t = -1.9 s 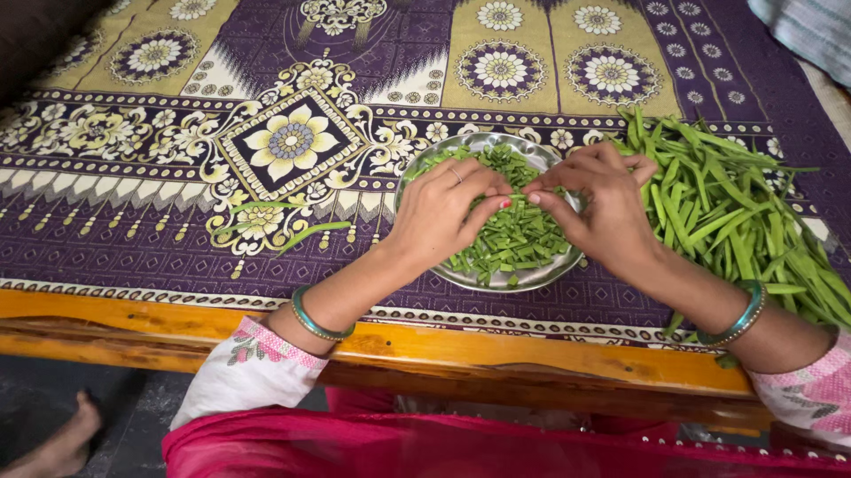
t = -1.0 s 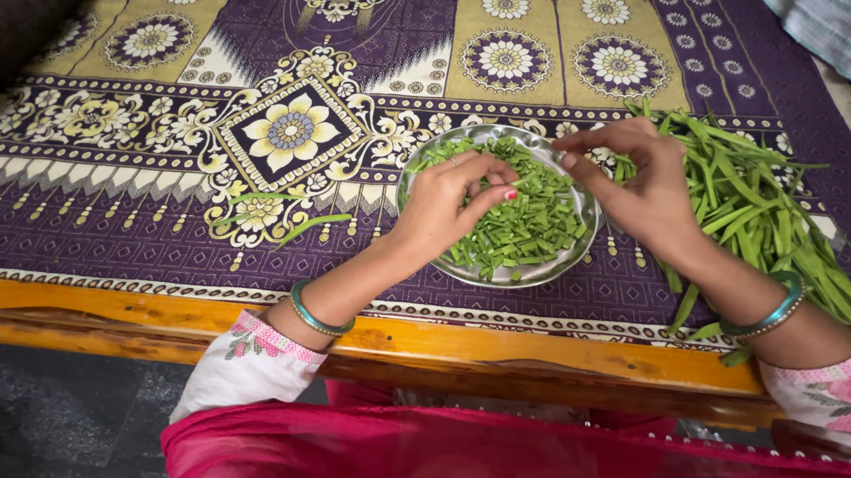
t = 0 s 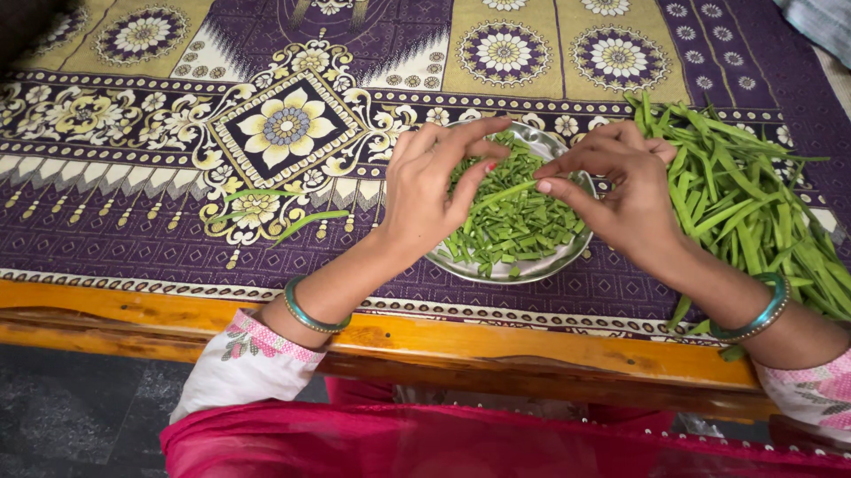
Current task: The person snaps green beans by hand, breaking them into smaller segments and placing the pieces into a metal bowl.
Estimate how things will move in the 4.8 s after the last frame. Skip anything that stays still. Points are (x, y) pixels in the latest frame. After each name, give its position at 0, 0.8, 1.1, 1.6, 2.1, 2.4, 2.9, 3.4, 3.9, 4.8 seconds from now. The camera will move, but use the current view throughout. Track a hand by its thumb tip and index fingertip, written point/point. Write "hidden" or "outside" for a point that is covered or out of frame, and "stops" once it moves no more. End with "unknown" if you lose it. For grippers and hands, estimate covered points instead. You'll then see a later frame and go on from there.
green bean: (508, 193) (522, 187) (511, 190) (507, 156) (503, 153) (502, 151) (499, 147) (478, 155) (480, 158) (483, 162)
left hand: (487, 160)/(500, 118) (513, 191)/(504, 183) (502, 197)/(500, 183) (498, 163)/(494, 149) (485, 147)/(481, 136) (475, 170)/(468, 147) (487, 161)/(479, 146) (476, 150)/(477, 143) (476, 180)/(475, 163) (489, 171)/(482, 151)
right hand: (538, 192)/(547, 174) (531, 195)/(539, 174) (524, 196)/(531, 189) (518, 163)/(513, 155) unknown

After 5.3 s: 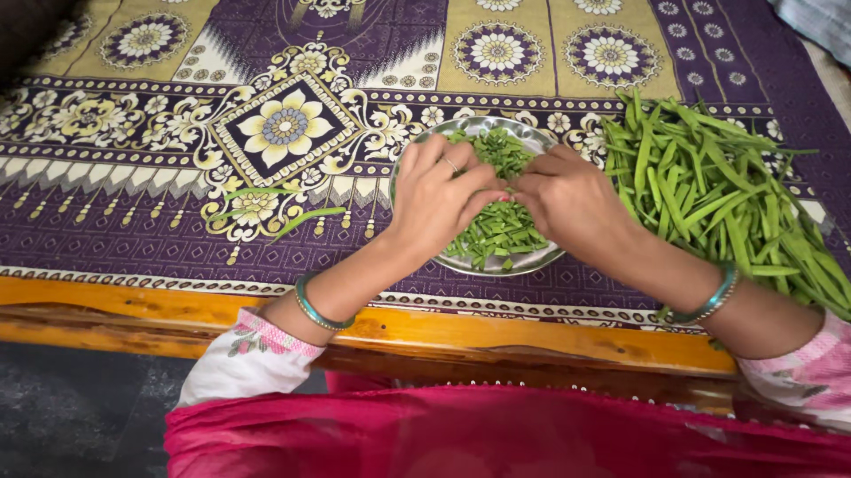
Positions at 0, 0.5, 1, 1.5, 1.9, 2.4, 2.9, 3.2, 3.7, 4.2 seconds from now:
green bean: (507, 187) (506, 189) (486, 183) (502, 167) (501, 157) (499, 145) (485, 172) (493, 172) (502, 175) (474, 168)
left hand: (501, 193)/(491, 184) (508, 200)/(489, 192) (505, 180)/(491, 176) (498, 168)/(493, 154) (489, 171)/(494, 158) (496, 157)/(490, 150) (493, 172)/(480, 167) (494, 174)/(492, 158) (488, 178)/(489, 172) (495, 171)/(491, 165)
right hand: (520, 195)/(512, 180) (524, 195)/(514, 186) (521, 180)/(515, 170) (519, 172)/(517, 161) (513, 174)/(508, 169) (526, 143)/(519, 138) (522, 177)/(524, 162) (513, 179)/(514, 166) (511, 179)/(509, 172) (545, 136)/(533, 127)

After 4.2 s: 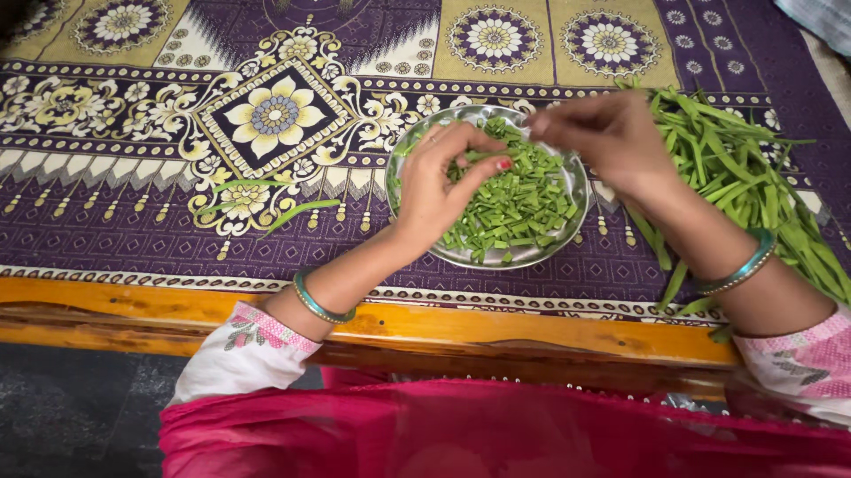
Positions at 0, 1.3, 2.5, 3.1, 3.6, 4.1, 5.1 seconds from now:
green bean: (479, 157) (511, 142) hidden (503, 150) (482, 156) (506, 151) (507, 151)
left hand: (500, 160)/(495, 154) (500, 157)/(490, 154) (479, 183)/(495, 169) (499, 154)/(503, 144) (505, 157)/(497, 165) (498, 159)/(504, 145) (508, 166)/(499, 163)
right hand: (550, 125)/(538, 116) (543, 126)/(531, 125) (518, 184)/(514, 174) (515, 165)/(506, 158) (545, 120)/(533, 114) (532, 164)/(525, 149) (525, 146)/(515, 152)

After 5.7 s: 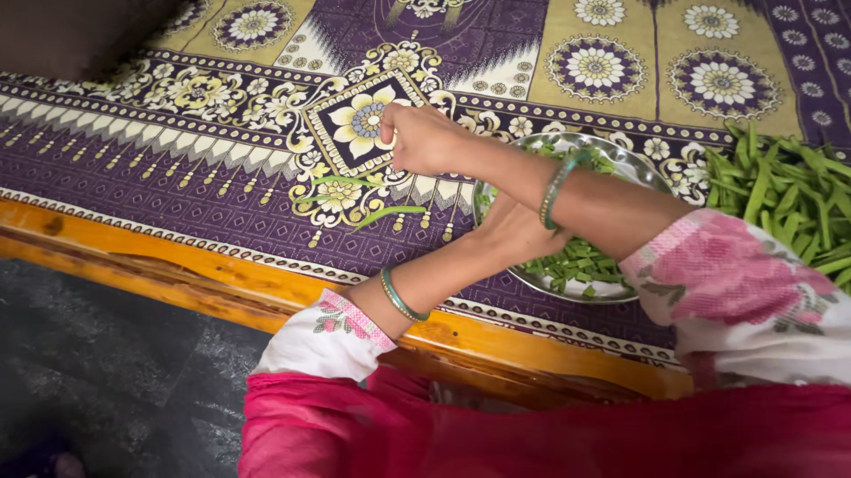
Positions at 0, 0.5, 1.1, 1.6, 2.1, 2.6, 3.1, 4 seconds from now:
left hand: (563, 221)/(579, 185) (591, 204)/(596, 195) (585, 193)/(589, 188) (582, 208)/(572, 205) (586, 208)/(570, 209) (552, 173)/(551, 174) (333, 177)/(319, 157) (639, 282)/(646, 278)
right hand: (412, 154)/(389, 139) (606, 211)/(601, 196) (621, 202)/(618, 191) (621, 215)/(606, 189) (599, 220)/(607, 198) (665, 140)/(655, 135) (656, 180)/(652, 170) (830, 249)/(848, 192)

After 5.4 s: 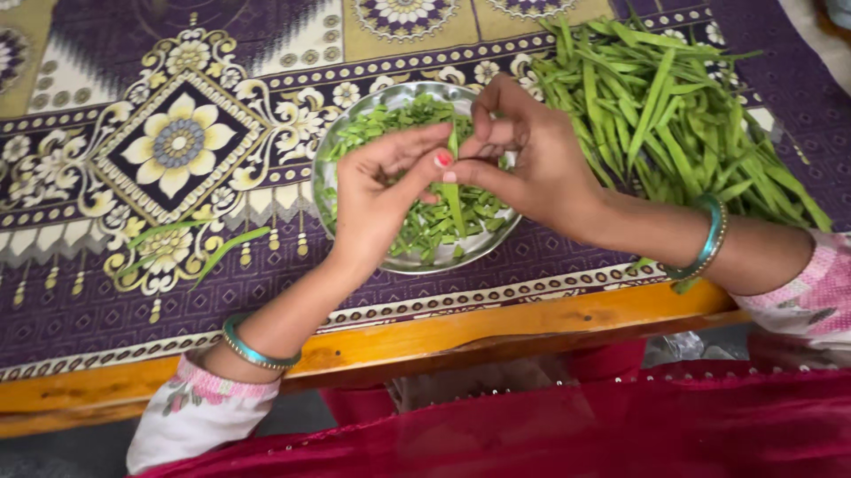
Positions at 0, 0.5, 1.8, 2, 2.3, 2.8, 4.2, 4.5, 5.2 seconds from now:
green bean: (452, 183) (434, 140) hidden hidden (415, 142) (432, 153) (418, 135) (418, 133) hidden
left hand: (442, 162)/(446, 135) (427, 154)/(425, 141) (423, 173)/(430, 147) (407, 155)/(404, 127) (418, 148)/(404, 125) (422, 162)/(416, 141) (410, 148)/(406, 140) (412, 148)/(407, 144) (416, 177)/(421, 149)
right hand: (450, 174)/(473, 139) (445, 132)/(463, 140) (181, 188)/(177, 177) (260, 160)/(246, 141) (417, 145)/(410, 130) (449, 151)/(445, 148) (437, 127)/(439, 132) (428, 157)/(413, 153) (221, 170)/(204, 164)

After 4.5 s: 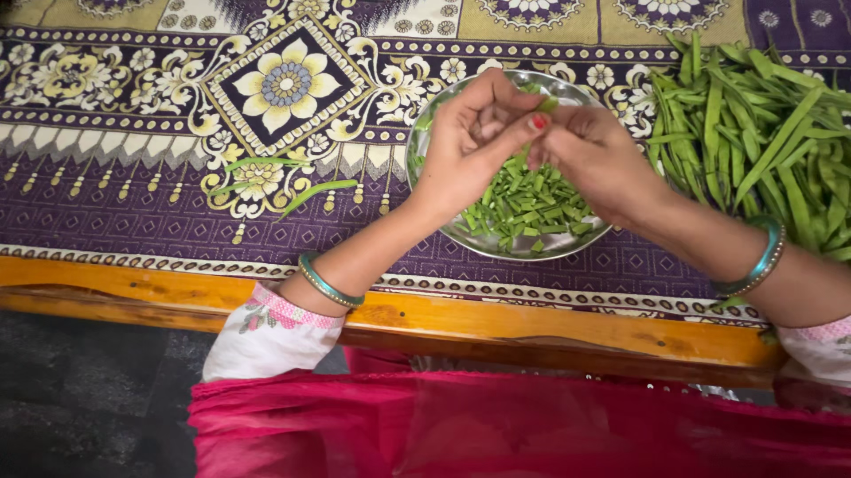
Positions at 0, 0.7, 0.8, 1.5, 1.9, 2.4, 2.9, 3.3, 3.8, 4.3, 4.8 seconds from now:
green bean: (544, 108) hidden hidden hidden (542, 113) (517, 115) (551, 125) (519, 117) (522, 116) (545, 133) (543, 140)
left hand: (539, 120)/(536, 115) (518, 155)/(532, 127) (521, 147)/(531, 127) (522, 138)/(532, 111) (538, 124)/(533, 118) (534, 112)/(531, 107) (538, 126)/(537, 109) (541, 122)/(534, 115) (538, 117)/(542, 100) (536, 132)/(537, 117) (532, 145)/(530, 133)
right hand: (543, 135)/(527, 129) (338, 107)/(323, 98) (362, 98)/(341, 95) (560, 144)/(554, 135) (566, 115)/(554, 106) (649, 32)/(626, 57) (564, 143)/(566, 126) (562, 118)/(551, 115) (570, 124)/(561, 111) (557, 136)/(562, 126) (576, 146)/(557, 141)

